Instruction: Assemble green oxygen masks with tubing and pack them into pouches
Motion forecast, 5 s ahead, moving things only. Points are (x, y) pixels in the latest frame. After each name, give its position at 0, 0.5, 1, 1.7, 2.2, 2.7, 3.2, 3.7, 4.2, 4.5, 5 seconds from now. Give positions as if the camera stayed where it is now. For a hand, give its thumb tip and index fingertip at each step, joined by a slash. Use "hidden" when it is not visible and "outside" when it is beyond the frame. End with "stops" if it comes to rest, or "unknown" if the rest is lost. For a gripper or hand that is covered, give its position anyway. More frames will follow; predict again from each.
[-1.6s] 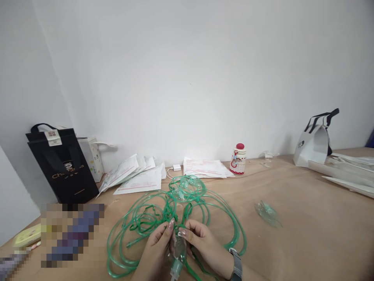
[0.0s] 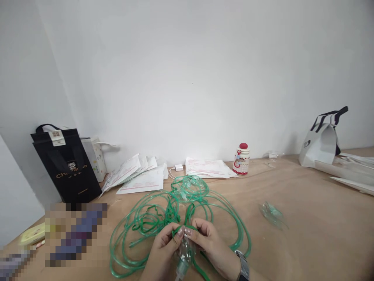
right hand: (186, 228)/(196, 238) (187, 227)/(192, 237) (185, 227)/(187, 240) (185, 225)/(187, 238) (186, 230)/(186, 238) (186, 226)/(186, 237) (183, 232)/(184, 242) (183, 234)/(186, 243) (184, 229)/(189, 235) (184, 231)/(192, 237) (186, 224)/(194, 234)

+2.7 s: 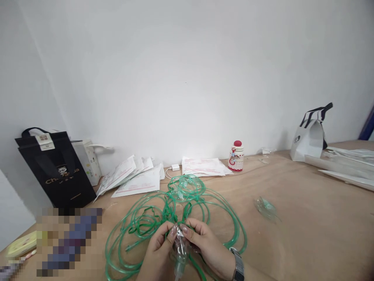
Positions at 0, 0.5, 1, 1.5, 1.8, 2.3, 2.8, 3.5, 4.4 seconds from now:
clear oxygen mask with green strap: (181, 248) (178, 250) (182, 255) (179, 252) (182, 251) (184, 249) (180, 246) (183, 251) (181, 258)
left hand: (177, 227)/(178, 238) (178, 230)/(176, 239) (180, 230)/(178, 242) (177, 229)/(176, 241) (177, 229)/(179, 241) (182, 232)/(180, 240) (176, 229)/(174, 238) (183, 234)/(173, 247) (186, 241)/(171, 254)
right hand: (182, 226)/(183, 236) (179, 231)/(180, 241) (178, 234)/(182, 243) (180, 229)/(185, 234) (180, 230)/(188, 236) (182, 224)/(190, 233) (186, 225)/(186, 226) (184, 228)/(184, 233) (188, 232)/(191, 245)

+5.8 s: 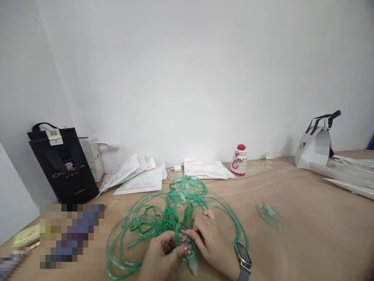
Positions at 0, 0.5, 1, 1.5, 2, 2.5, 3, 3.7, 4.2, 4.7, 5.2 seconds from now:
clear oxygen mask with green strap: (187, 251) (185, 253) (184, 255) (185, 255) (180, 253) (186, 246) (187, 250) (185, 249) (185, 248) (187, 245) (190, 243)
left hand: (190, 247)/(188, 245) (181, 234)/(179, 248) (184, 235)/(175, 248) (187, 240)/(177, 248) (180, 235)/(170, 247) (183, 237)/(180, 242) (188, 247)/(184, 250) (178, 234)/(176, 242) (178, 234)/(177, 242) (180, 234)/(177, 242) (181, 235)/(180, 242)
right hand: (190, 227)/(196, 238) (189, 226)/(196, 237) (185, 226)/(195, 236) (184, 228)/(195, 238) (183, 231)/(192, 243) (190, 224)/(194, 238) (192, 227)/(199, 240) (190, 217)/(187, 227) (189, 219)/(182, 229) (193, 223)/(195, 230) (191, 223)/(201, 232)

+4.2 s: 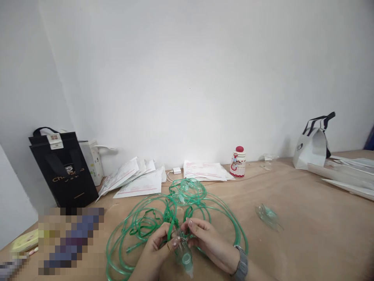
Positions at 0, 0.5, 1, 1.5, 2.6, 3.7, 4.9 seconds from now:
clear oxygen mask with green strap: (183, 251) (186, 247) (189, 245) (185, 250) (187, 252) (185, 255) (183, 254)
left hand: (177, 237)/(176, 244) (179, 236)/(176, 245) (180, 238)/(180, 245) (180, 237)/(171, 247) (185, 241)/(173, 253) (183, 240)/(173, 251) (181, 238)/(170, 250)
right hand: (188, 221)/(181, 232) (191, 224)/(194, 232) (190, 224)/(199, 234) (189, 228)/(190, 238) (185, 227)/(193, 240) (185, 228)/(191, 241) (187, 227)/(192, 244)

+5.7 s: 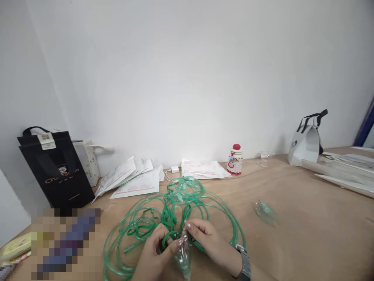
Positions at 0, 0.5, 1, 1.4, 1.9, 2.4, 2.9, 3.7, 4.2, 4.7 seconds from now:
clear oxygen mask with green strap: (183, 253) (184, 252) (187, 257) (185, 258) (188, 259) (186, 258) (183, 255) (185, 256) (188, 247) (187, 253)
left hand: (179, 237)/(168, 250) (181, 239)/(174, 248) (183, 244)/(173, 254) (183, 242)/(171, 252) (186, 243)/(173, 253) (182, 243)/(176, 252) (180, 241)/(173, 249) (183, 242)/(175, 227) (177, 233)/(175, 246) (177, 234)/(178, 245)
right hand: (186, 223)/(188, 239) (185, 225)/(189, 237) (185, 229)/(192, 244) (184, 232)/(188, 247) (184, 230)/(190, 243) (183, 232)/(189, 244) (183, 227)/(187, 242) (182, 230)/(189, 240) (188, 224)/(193, 235) (185, 233)/(194, 238)

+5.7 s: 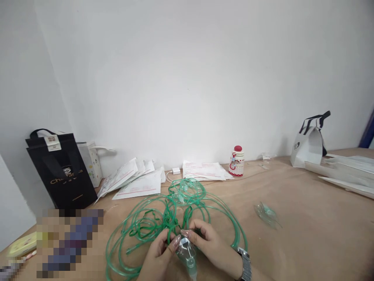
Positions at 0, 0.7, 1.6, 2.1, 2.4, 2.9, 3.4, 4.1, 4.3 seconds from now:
left hand: (180, 237)/(176, 245) (177, 235)/(174, 244) (177, 230)/(178, 232) (181, 237)/(177, 243) (182, 237)/(178, 243) (179, 233)/(178, 247) (179, 234)/(177, 250) (176, 236)/(176, 236) (177, 237)/(178, 240)
right hand: (185, 230)/(191, 238) (185, 230)/(191, 238) (184, 228)/(188, 238) (187, 226)/(191, 237) (185, 228)/(190, 239) (186, 228)/(191, 238) (185, 231)/(195, 240) (184, 230)/(187, 241) (182, 235)/(186, 246)

